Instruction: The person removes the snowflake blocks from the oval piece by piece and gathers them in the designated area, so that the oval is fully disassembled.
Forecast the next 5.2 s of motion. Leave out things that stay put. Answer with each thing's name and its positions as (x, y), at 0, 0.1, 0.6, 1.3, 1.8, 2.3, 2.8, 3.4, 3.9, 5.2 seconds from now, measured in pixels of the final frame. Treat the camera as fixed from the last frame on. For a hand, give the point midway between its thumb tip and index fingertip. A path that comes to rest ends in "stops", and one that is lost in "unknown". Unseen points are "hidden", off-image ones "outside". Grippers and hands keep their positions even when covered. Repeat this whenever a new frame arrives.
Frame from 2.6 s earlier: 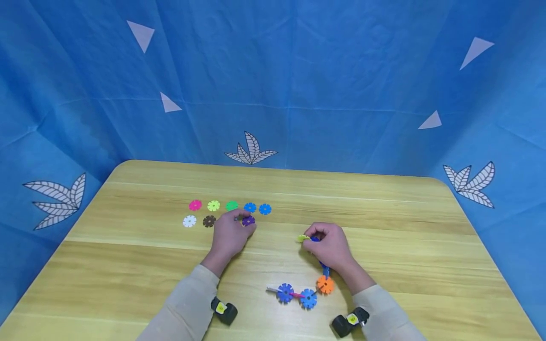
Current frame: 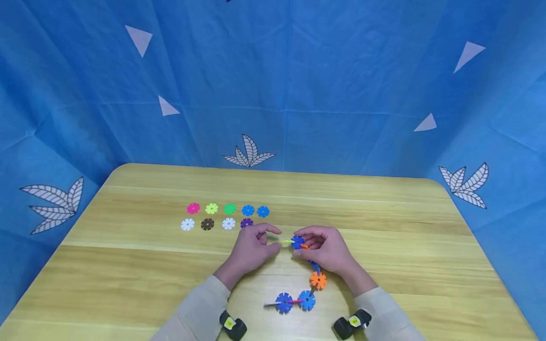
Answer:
yellow-green snowflake block: (287, 242) (286, 243) (286, 240) (285, 240) (273, 233) (269, 227) (265, 224) stops
left hand: (283, 239) (283, 240) (286, 242) (284, 242) (277, 235) (274, 229) (269, 225) (267, 225) (266, 222) (289, 238)

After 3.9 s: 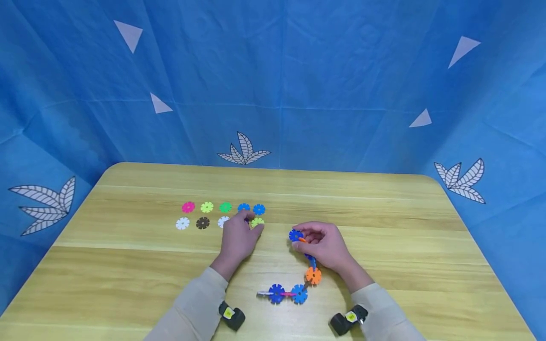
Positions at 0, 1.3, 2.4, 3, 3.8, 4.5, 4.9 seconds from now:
dark blue snowflake block: (295, 236) (288, 240) (279, 238) (265, 233) (222, 228) (189, 234) (178, 237)
left hand: (262, 220) (285, 236) (286, 238) (273, 233) (230, 229) (198, 233) (187, 235)

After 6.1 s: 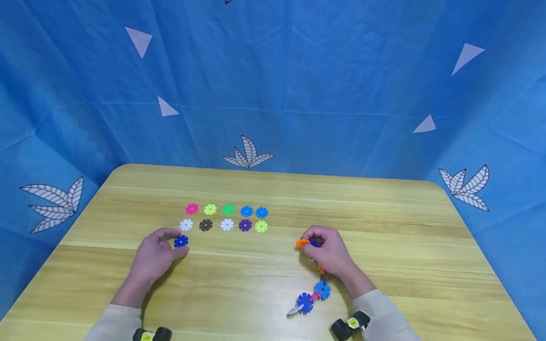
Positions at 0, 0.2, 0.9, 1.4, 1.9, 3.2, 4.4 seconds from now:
orange snowflake block: (303, 243) (303, 242) (301, 232) (297, 239) (295, 244) (290, 246) (289, 245)
dark blue snowflake block: (314, 243) (313, 242) (312, 235) (306, 239) (304, 243) (301, 244) (300, 244)
left hand: (188, 240) (191, 243) (225, 252) (263, 253) (276, 251) (290, 250) (289, 248)
right hand: (303, 245) (303, 244) (301, 234) (302, 236) (303, 241) (298, 245) (298, 246)

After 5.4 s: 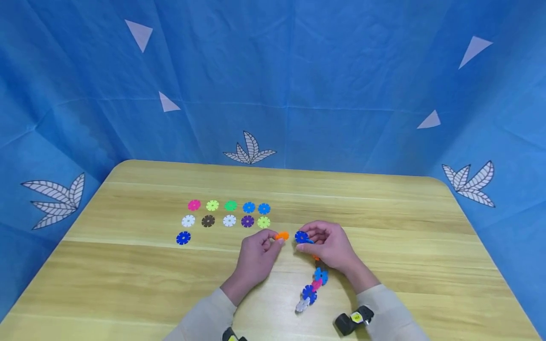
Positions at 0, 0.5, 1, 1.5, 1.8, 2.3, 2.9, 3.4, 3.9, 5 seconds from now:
orange snowflake block: (282, 236) (271, 234) (249, 231) (226, 230) (216, 232) (206, 234) stops
left hand: (285, 239) (274, 238) (254, 234) (233, 233) (222, 236) (210, 238) (207, 236) (208, 235) (224, 233) (281, 242)

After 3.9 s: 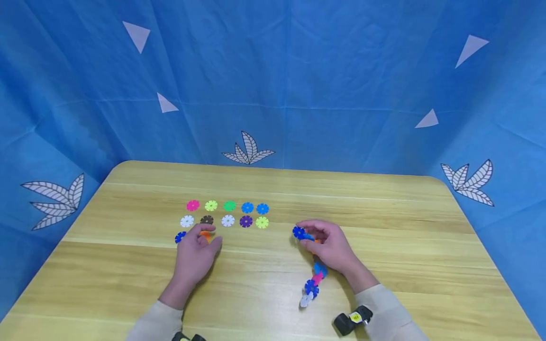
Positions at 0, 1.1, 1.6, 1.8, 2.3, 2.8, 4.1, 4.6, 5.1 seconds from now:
dark blue snowflake block: (299, 232) (292, 242) (291, 242) (291, 242) (285, 240) (270, 237) (224, 236) stops
left hand: (222, 233) (279, 242) (294, 242) (297, 242) (291, 240) (278, 237) (231, 235) (230, 235) (233, 240)

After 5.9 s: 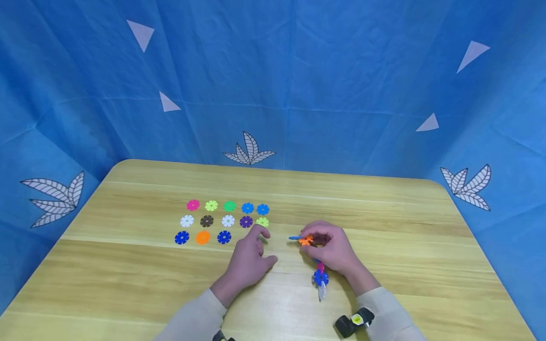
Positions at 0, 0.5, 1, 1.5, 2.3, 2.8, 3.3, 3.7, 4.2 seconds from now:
light blue snowflake block: (295, 238) (290, 239) (290, 239) (289, 241) (268, 237) (249, 236) (239, 236) stops
left hand: (275, 247) (294, 240) (296, 242) (295, 243) (273, 238) (254, 237) (244, 236) (245, 234) (253, 236)

